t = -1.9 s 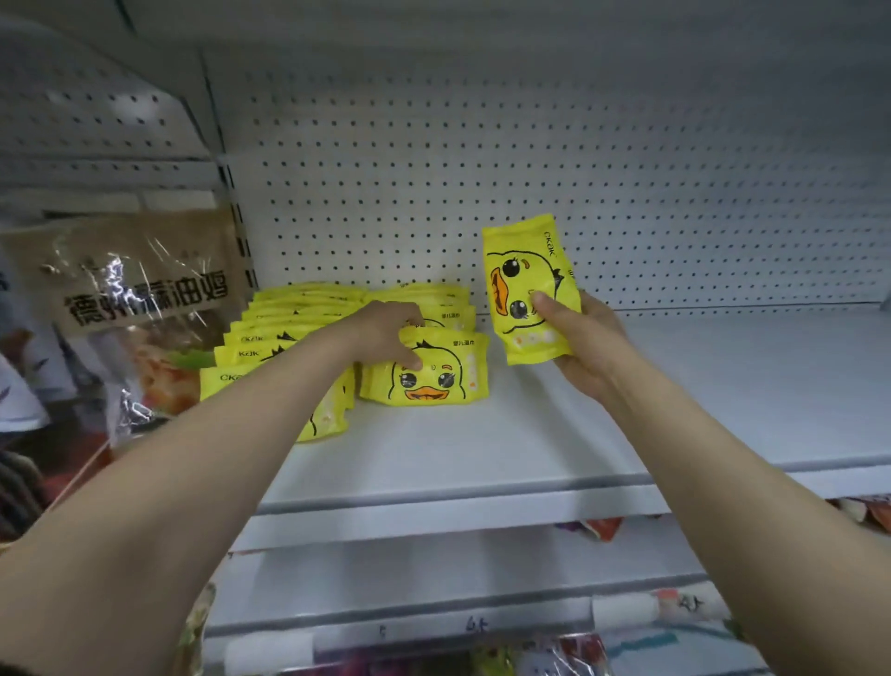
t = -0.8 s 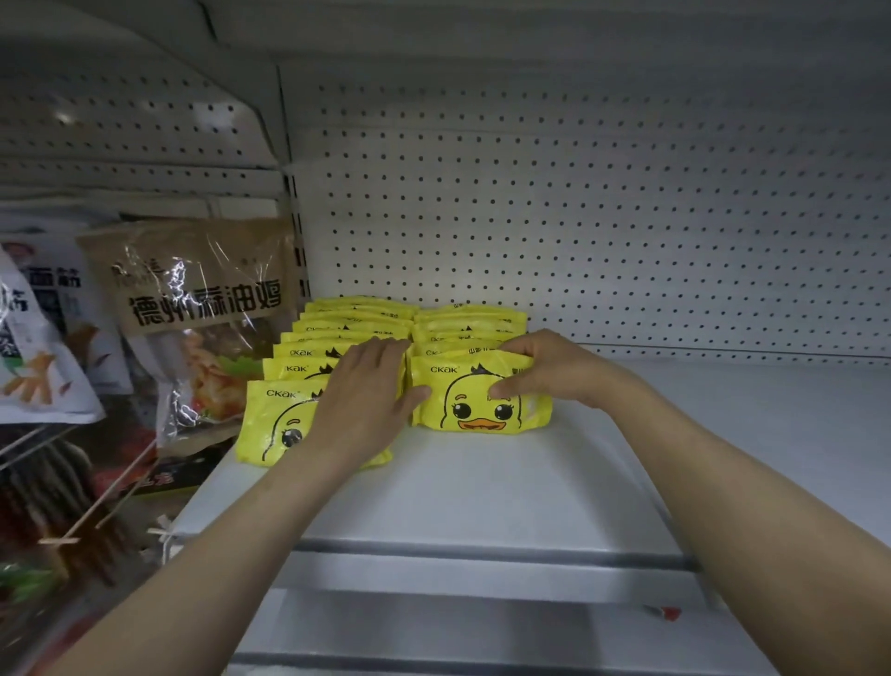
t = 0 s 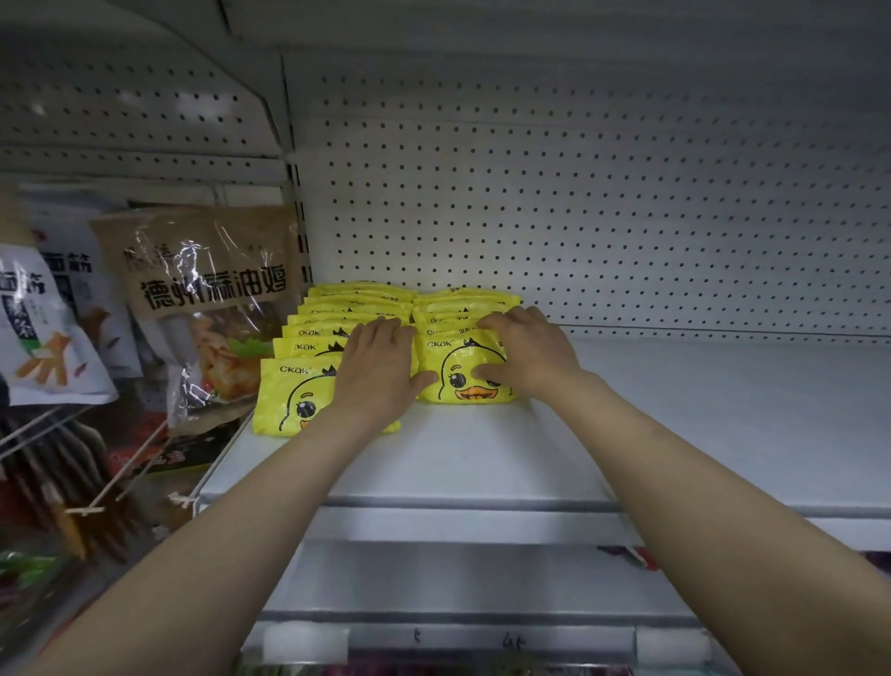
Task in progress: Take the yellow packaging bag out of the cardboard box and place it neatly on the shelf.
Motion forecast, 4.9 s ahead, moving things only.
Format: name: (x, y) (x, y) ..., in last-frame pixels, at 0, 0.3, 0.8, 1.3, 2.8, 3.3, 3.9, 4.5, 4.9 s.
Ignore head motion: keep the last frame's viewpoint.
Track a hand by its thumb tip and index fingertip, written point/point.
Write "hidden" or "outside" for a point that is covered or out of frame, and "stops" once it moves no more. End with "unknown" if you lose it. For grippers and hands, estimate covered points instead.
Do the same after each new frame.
left hand: (435, 371)/(410, 324) (426, 366)/(397, 322) (249, 542)/(198, 447) outside outside outside outside outside outside
right hand: (473, 371)/(481, 321) (471, 359)/(473, 314) (351, 493)/(336, 395) outside outside outside outside outside outside

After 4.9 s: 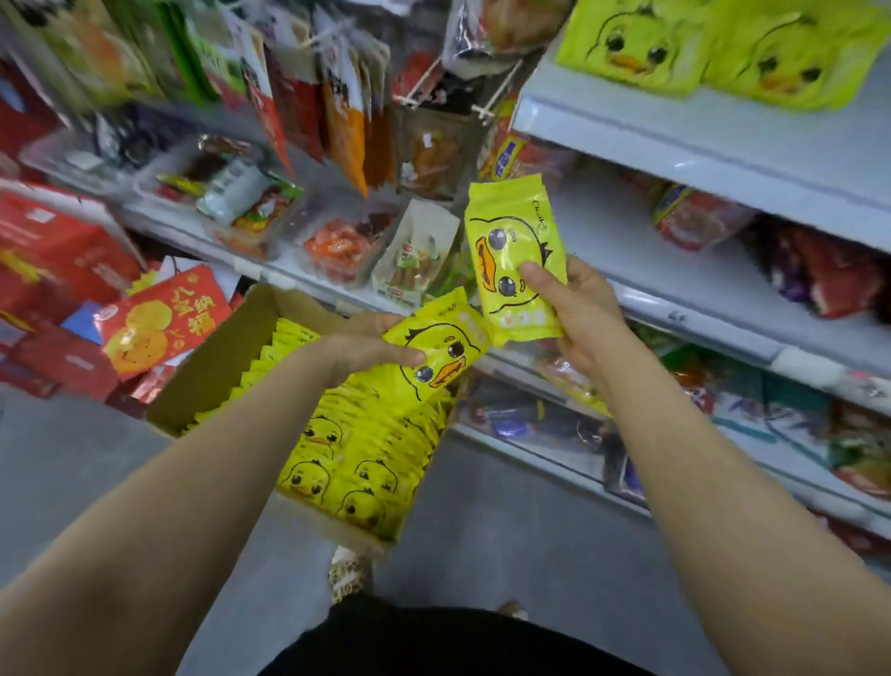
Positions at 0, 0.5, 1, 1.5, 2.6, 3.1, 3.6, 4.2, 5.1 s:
yellow duck-print packet: (515, 259) outside outside outside (786, 93) (760, 105) (769, 100) (765, 93) (765, 93)
yellow duck-print packet: (439, 348) (677, 301) (786, 148) (774, 80) (829, 2) (829, 2) hidden hidden hidden
left hand: (427, 362)/(430, 336) (659, 314)/(662, 278) (790, 143)/(764, 86) (776, 74)/(791, 11) outside (736, 115)/(778, 19) (740, 104)/(766, 4) (598, 131)/(590, 23) (276, 258)/(267, 223)
right hand: (518, 274)/(523, 262) outside outside outside (804, 84)/(818, 56) (777, 90)/(804, 29) (804, 80)/(842, 15) (725, 98)/(734, 7) (316, 255)/(321, 222)

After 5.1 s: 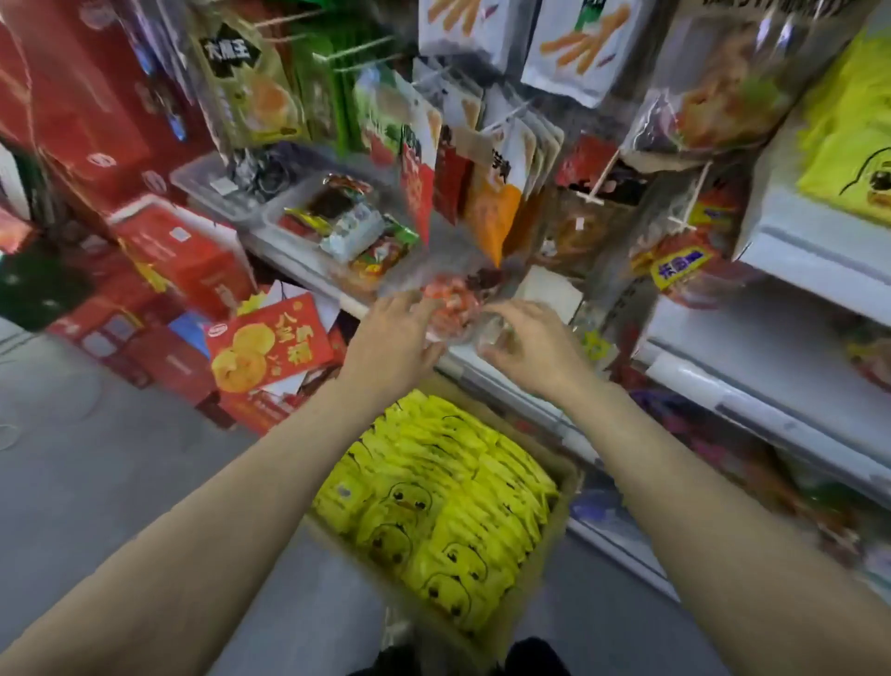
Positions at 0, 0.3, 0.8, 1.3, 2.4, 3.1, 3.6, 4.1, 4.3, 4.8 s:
yellow duck-print packet: hidden hidden (423, 464) (419, 463) (469, 451) (674, 406) outside outside outside outside
yellow duck-print packet: hidden hidden (415, 479) (411, 486) (415, 496) (592, 457) outside outside outside outside
left hand: (437, 349)/(432, 309) (424, 425)/(420, 396) (405, 485)/(399, 459) (403, 490)/(399, 471) (410, 500)/(404, 491) (587, 478)/(579, 457) outside outside outside outside
right hand: (480, 351)/(485, 312) (448, 434)/(455, 406) (423, 482)/(434, 466) (428, 462)/(432, 468) (474, 448)/(476, 446) (688, 414)/(674, 408) outside outside outside outside

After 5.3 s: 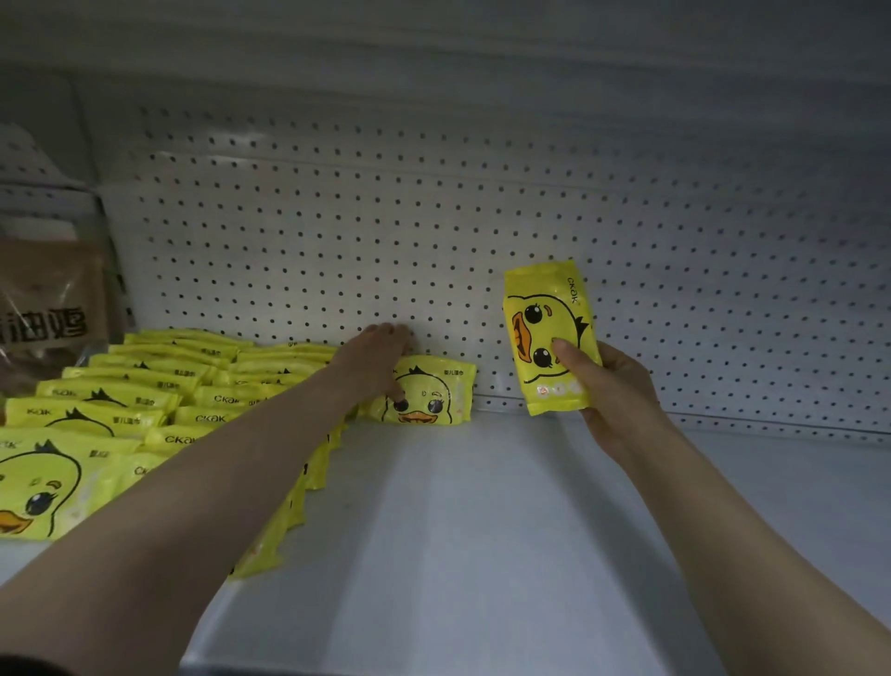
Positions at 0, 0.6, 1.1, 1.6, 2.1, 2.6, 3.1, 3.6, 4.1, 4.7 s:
yellow duck-print packet: (553, 337) (486, 365) (426, 403) (421, 398) (431, 387) stops
yellow duck-print packet: (419, 392) (400, 371) (400, 371) (400, 371) hidden hidden hidden hidden hidden hidden
left hand: (405, 402)/(401, 349) (397, 354)/(382, 327) (388, 410)/(392, 365) (393, 426)/(393, 377) (356, 420)/(357, 360) outside unknown
right hand: (555, 347)/(553, 338) (490, 377)/(501, 366) (423, 407)/(431, 385) (423, 399)/(435, 361) (423, 384)/(439, 342) outside/(104, 586) unknown

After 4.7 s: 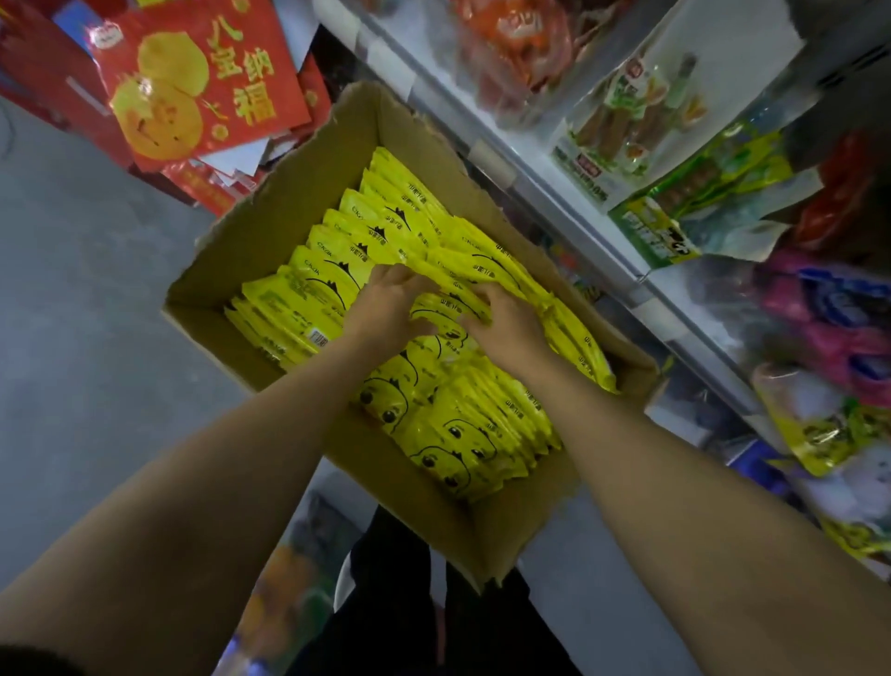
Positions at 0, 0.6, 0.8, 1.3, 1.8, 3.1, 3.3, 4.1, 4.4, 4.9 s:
yellow duck-print packet: (448, 290) (456, 293) (506, 280) outside hidden hidden hidden hidden hidden hidden
yellow duck-print packet: (434, 323) (430, 352) (443, 386) (732, 536) hidden hidden hidden hidden hidden hidden
left hand: (435, 335)/(435, 290) (412, 343)/(397, 345) (434, 341)/(422, 343) (769, 582)/(704, 412) unknown
right hand: (457, 318)/(475, 291) (487, 272)/(494, 289) (552, 256)/(553, 276) outside unknown

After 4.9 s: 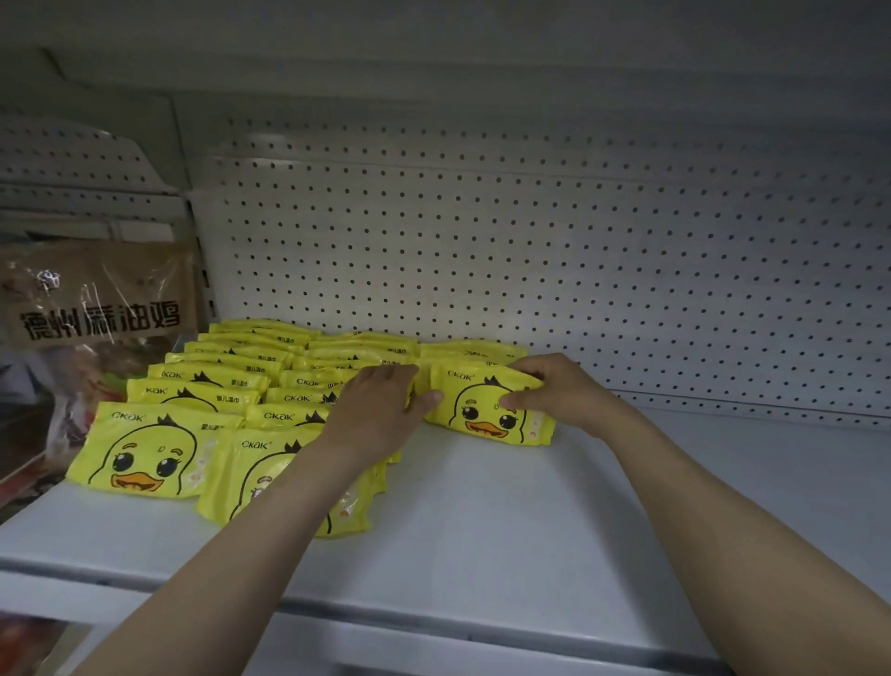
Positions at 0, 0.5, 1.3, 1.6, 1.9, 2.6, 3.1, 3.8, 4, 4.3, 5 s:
left hand: (435, 391)/(413, 364) (440, 400)/(416, 379) (429, 396)/(398, 370) (357, 441)/(323, 383) (82, 656)/(29, 539) outside outside outside outside outside outside
right hand: (499, 404)/(496, 384) (483, 407)/(488, 359) (468, 387)/(485, 339) (415, 425)/(420, 352) (198, 604)/(218, 476) outside outside outside outside outside outside

